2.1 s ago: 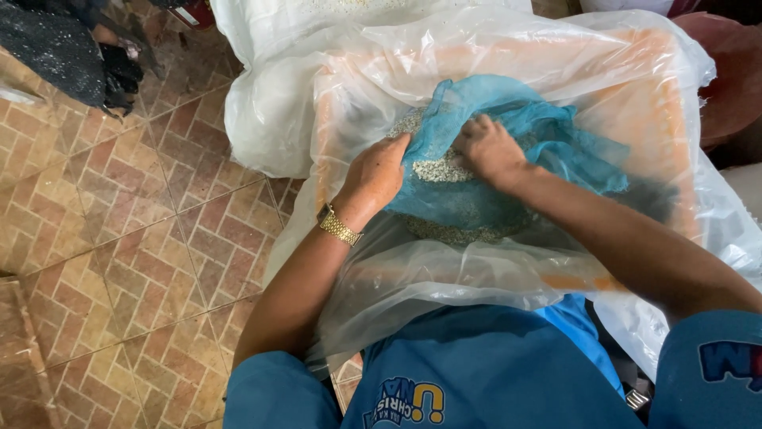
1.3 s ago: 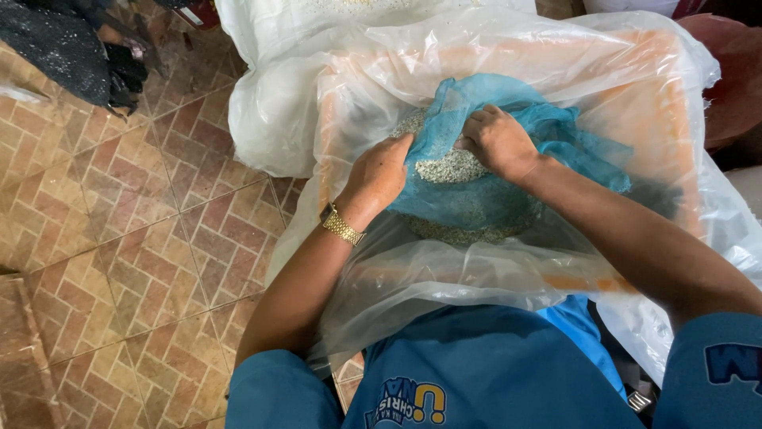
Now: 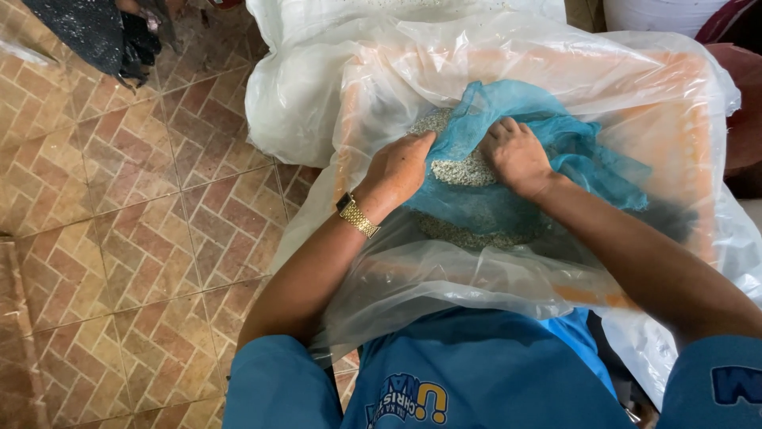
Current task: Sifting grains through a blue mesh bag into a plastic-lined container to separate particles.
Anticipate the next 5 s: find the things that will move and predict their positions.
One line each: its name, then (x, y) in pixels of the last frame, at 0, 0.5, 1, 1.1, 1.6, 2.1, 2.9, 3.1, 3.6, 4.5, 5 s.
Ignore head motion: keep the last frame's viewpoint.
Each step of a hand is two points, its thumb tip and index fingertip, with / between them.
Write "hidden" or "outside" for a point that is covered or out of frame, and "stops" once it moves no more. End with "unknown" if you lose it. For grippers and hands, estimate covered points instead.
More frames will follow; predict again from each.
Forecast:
right hand: (486, 153)/(492, 149) (481, 140)/(492, 137) (452, 183)/(457, 174) (468, 172)/(473, 168) (470, 150)/(491, 145) (470, 174)/(476, 168) (476, 153)/(486, 148) (484, 160)/(496, 146) (482, 156)/(487, 149) (480, 159)/(488, 161) (465, 167)/(482, 153)

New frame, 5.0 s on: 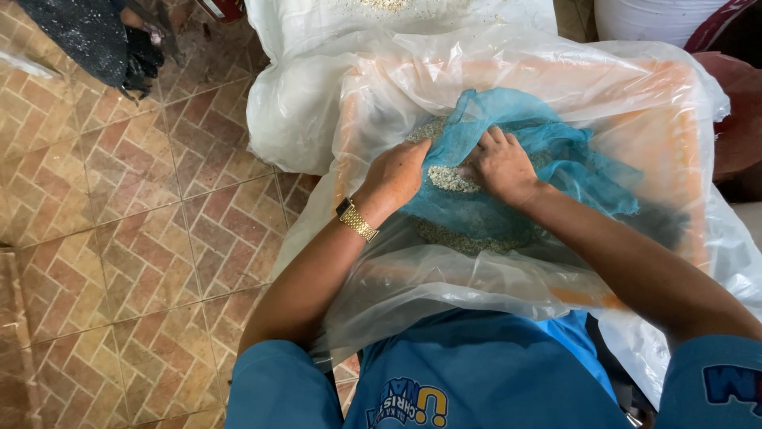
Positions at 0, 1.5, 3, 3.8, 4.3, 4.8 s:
right hand: (462, 172)/(478, 158) (472, 168)/(481, 155) (475, 168)/(482, 151) (472, 176)/(478, 161) (479, 159)/(486, 161) (479, 156)/(486, 159)

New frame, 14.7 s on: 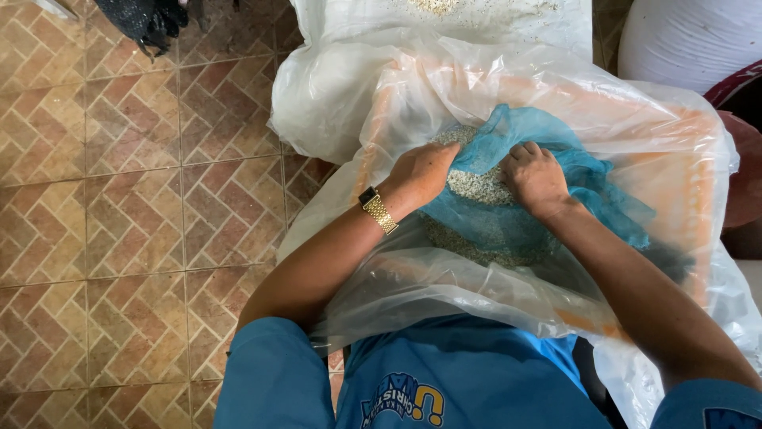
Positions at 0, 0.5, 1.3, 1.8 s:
left hand: (446, 163)/(457, 145) (442, 164)/(456, 145) (444, 163)/(457, 145) (426, 166)/(449, 162)

